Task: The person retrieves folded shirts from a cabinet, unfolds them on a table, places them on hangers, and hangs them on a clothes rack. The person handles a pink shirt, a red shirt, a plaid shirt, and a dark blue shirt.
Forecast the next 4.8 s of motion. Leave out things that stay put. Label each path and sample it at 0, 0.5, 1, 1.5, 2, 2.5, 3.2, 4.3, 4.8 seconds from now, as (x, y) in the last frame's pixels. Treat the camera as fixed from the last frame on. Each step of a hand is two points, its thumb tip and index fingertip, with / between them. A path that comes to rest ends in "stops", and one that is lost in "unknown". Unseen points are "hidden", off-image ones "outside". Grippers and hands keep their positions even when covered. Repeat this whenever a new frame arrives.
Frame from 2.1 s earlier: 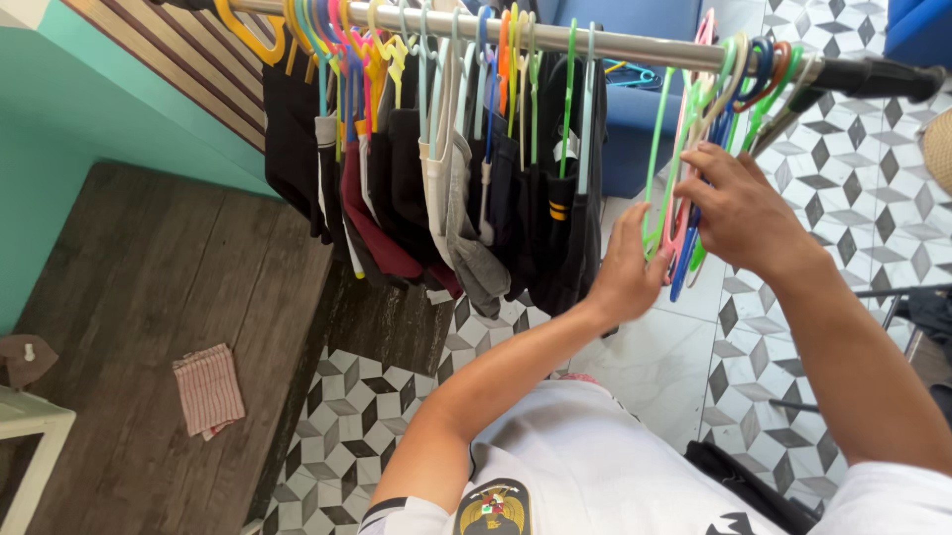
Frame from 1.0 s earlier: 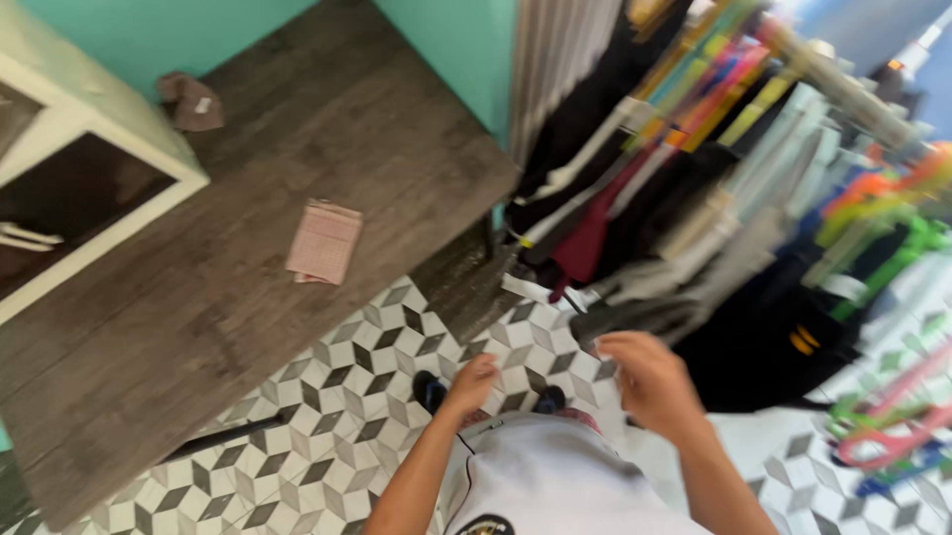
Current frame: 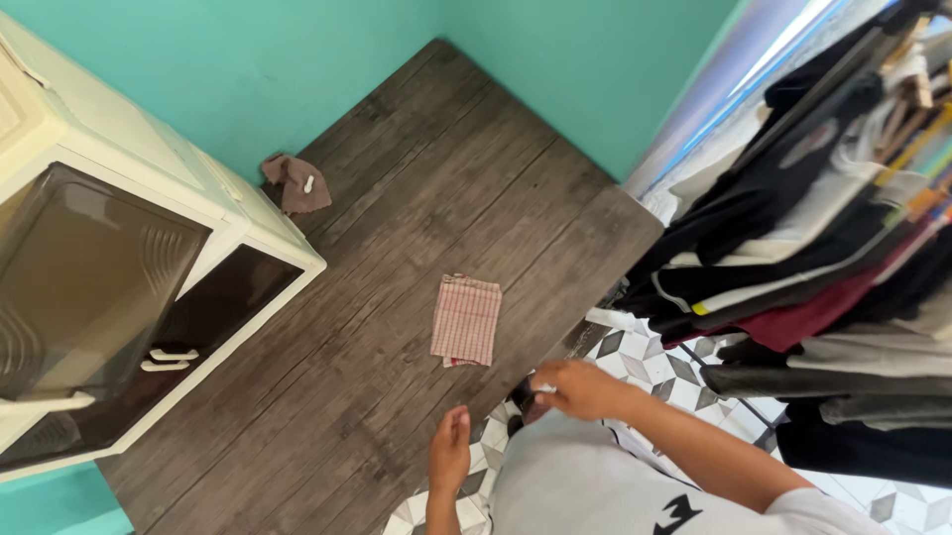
red and white polo jersey with pink inside: hidden hidden hidden hidden hidden (74, 385) (133, 369) (255, 397) (390, 456)
dark cabinet door with white handle: (89, 416) (89, 416) (89, 416) (89, 416) (169, 376) (96, 463) (91, 486) (74, 501) (97, 438)
left hand: (465, 416)/(464, 413) (422, 449)/(418, 440) (314, 441)/(303, 428) (297, 464)/(285, 449) (275, 338)/(236, 329) (155, 513)/(143, 530) (173, 510)/(162, 517) (182, 505)/(169, 508) (262, 403)/(220, 390)
right hand: (543, 403)/(539, 394) (497, 378)/(488, 369) (399, 426)/(386, 416) (283, 358)/(269, 310) (249, 341)/(202, 281) (192, 357)/(152, 314) (185, 392)/(165, 356) (320, 442)/(305, 415) (461, 505)/(452, 498)

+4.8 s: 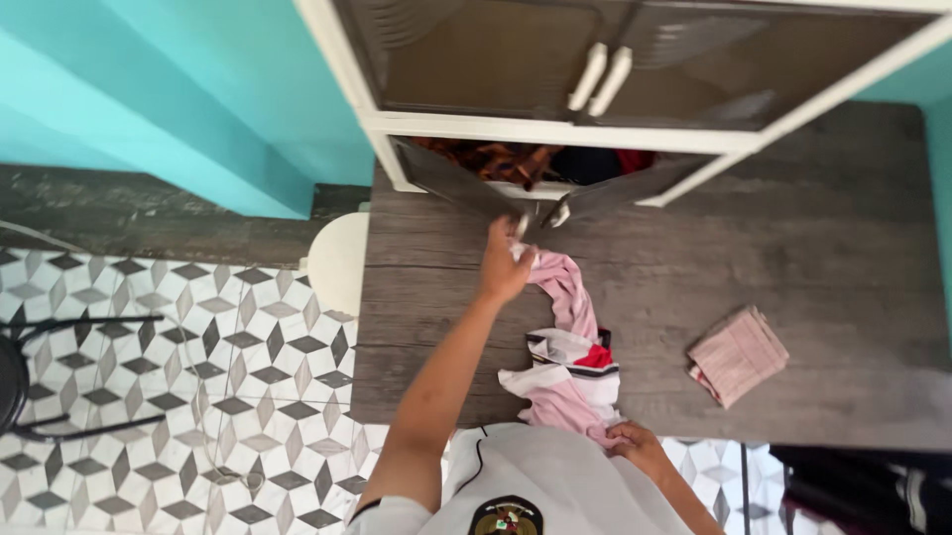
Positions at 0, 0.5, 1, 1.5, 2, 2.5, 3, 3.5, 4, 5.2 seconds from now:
red and white polo jersey with pink inside: (568, 364) (572, 366) (564, 366) (566, 374) (561, 361) (715, 395) (802, 445) outside (574, 417) (657, 503)
dark cabinet door with white handle: (461, 186) (610, 510) stops
dark cabinet door with white handle: (625, 189) (625, 189) (595, 180) (547, 199) stops
left hand: (533, 248)/(507, 215) (520, 233)/(510, 213) (544, 244)/(547, 214) (507, 220)/(514, 217) (515, 301)/(518, 280) (646, 450)/(621, 377) (640, 453)/(626, 422) outside/(520, 516) (700, 394)/(695, 364) (566, 463)/(539, 454)
right hand: (607, 446)/(600, 434) (623, 444)/(615, 436) (619, 437)/(613, 431) (629, 439)/(622, 427) (633, 404)/(642, 398) (853, 435)/(879, 429) outside outside (696, 492)/(687, 477) outside

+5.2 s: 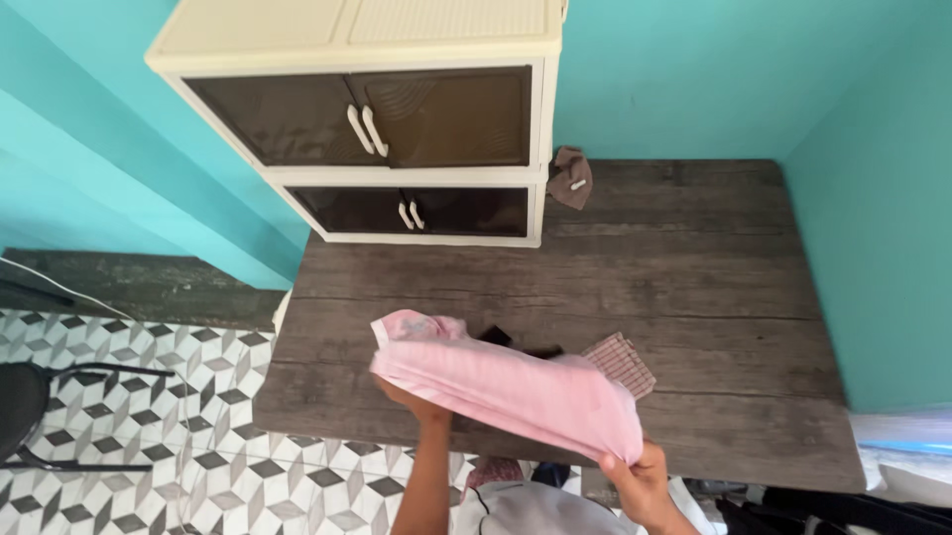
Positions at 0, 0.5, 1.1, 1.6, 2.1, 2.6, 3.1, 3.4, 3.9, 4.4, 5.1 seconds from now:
red and white polo jersey with pink inside: (506, 383) (548, 308) (562, 296) (576, 367) (554, 369) (537, 333) (545, 339) (532, 355) (517, 415) (504, 322) (504, 303)
left hand: (434, 352)/(412, 341) (369, 292)/(366, 283) (526, 417)/(532, 405) (462, 470)/(464, 466) (427, 469)/(437, 460) (447, 381)/(437, 370) (487, 393)/(487, 385) (469, 378)/(480, 369) (422, 454)/(422, 461) (362, 352)/(364, 346) (384, 360)/(378, 324)
right hand: (608, 457)/(603, 464) (719, 296)/(716, 294) (544, 442)/(535, 432) (605, 359)/(599, 339) (598, 410)/(590, 394) (603, 346)/(594, 347) (572, 321)/(581, 281) (575, 312)/(569, 312) (607, 380)/(613, 388) (639, 353)/(634, 351) (655, 335)/(636, 324)

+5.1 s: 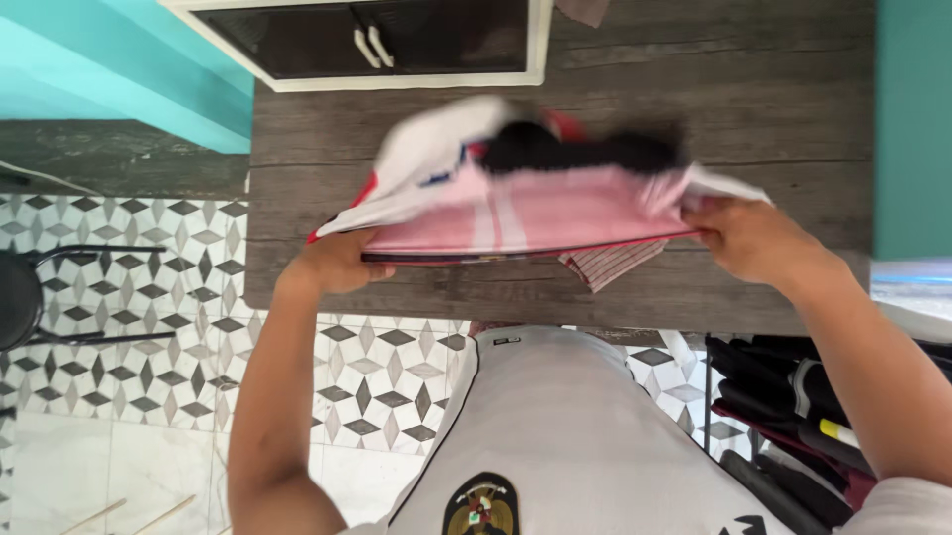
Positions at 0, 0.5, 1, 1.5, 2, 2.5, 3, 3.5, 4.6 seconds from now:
red and white polo jersey with pink inside: (521, 193) (562, 130) (483, 235) (462, 219) (448, 235) (468, 200) (476, 151) (510, 244) (494, 137)
left hand: (388, 265)/(379, 223) (343, 180)/(326, 144) (431, 342)/(426, 330) (426, 307)/(422, 280) (327, 225)/(311, 228) (276, 200)/(294, 180) (147, 184)/(127, 161) (376, 260)/(376, 263) (171, 167)/(168, 123)
right hand: (705, 226)/(682, 212) (788, 147)/(769, 114) (632, 355)/(623, 347) (548, 338)/(528, 322) (543, 154)/(565, 138) (621, 153)/(618, 125) (743, 152)/(758, 142) (623, 244)/(633, 252) (836, 94)/(827, 78)

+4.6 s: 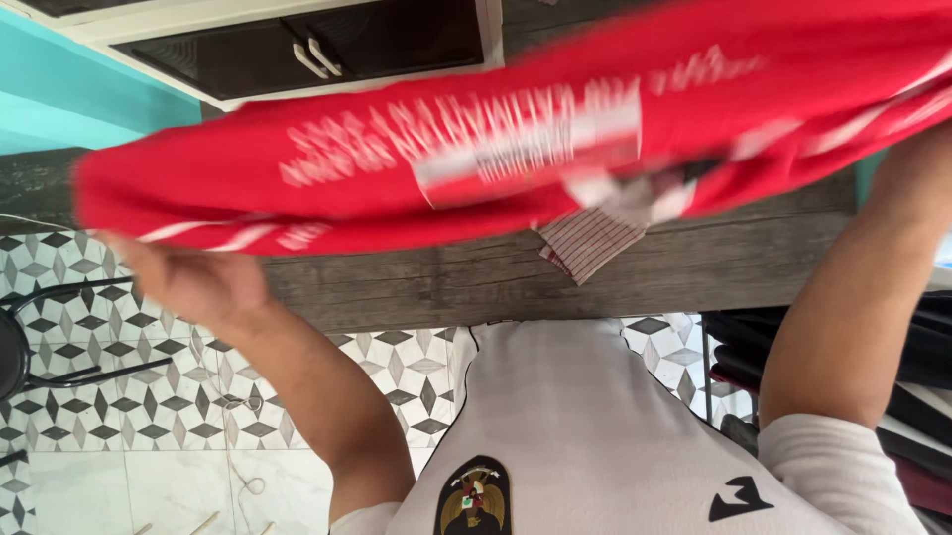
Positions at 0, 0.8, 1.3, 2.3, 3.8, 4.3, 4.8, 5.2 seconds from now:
folded pink striped cloth: (591, 241) (591, 241) (579, 240) (765, 60) stops
left hand: (133, 234)/(123, 179) (310, 229)/(303, 226) (485, 262)/(481, 249) (484, 227)/(481, 211) (485, 161)/(486, 153) (496, 164)/(499, 159) (481, 188)/(479, 190) (468, 184)/(461, 188)
right hand: (949, 75)/(937, 52) (730, 162)/(732, 144) (608, 244)/(622, 227) (649, 161)/(667, 125) (574, 163)/(578, 156) (569, 190)/(577, 164) (572, 168)/(566, 163) (576, 173)/(570, 168)

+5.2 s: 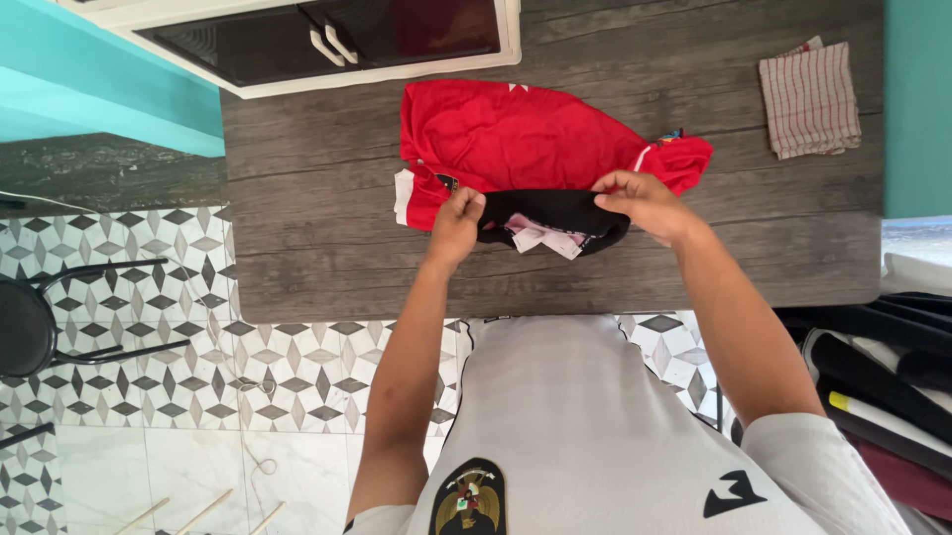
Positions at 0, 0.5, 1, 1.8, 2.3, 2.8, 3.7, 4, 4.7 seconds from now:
red and white polo jersey with pink inside: (538, 163) (534, 149) (559, 156) (527, 250) (551, 177) (537, 178) (542, 200) stops
left hand: (487, 200)/(479, 203) (445, 199)/(439, 185) (462, 170)/(468, 156) (299, 301)/(250, 293) outside (452, 175)/(444, 159) (503, 240)/(496, 217) (527, 262)/(528, 240) (746, 356)/(765, 344)
right hand: (600, 197)/(594, 191) (625, 201)/(632, 168) (700, 162)/(723, 150) (700, 236)/(716, 159) outside (626, 152)/(635, 118) (607, 239)/(636, 206) (675, 257)/(705, 239) outside

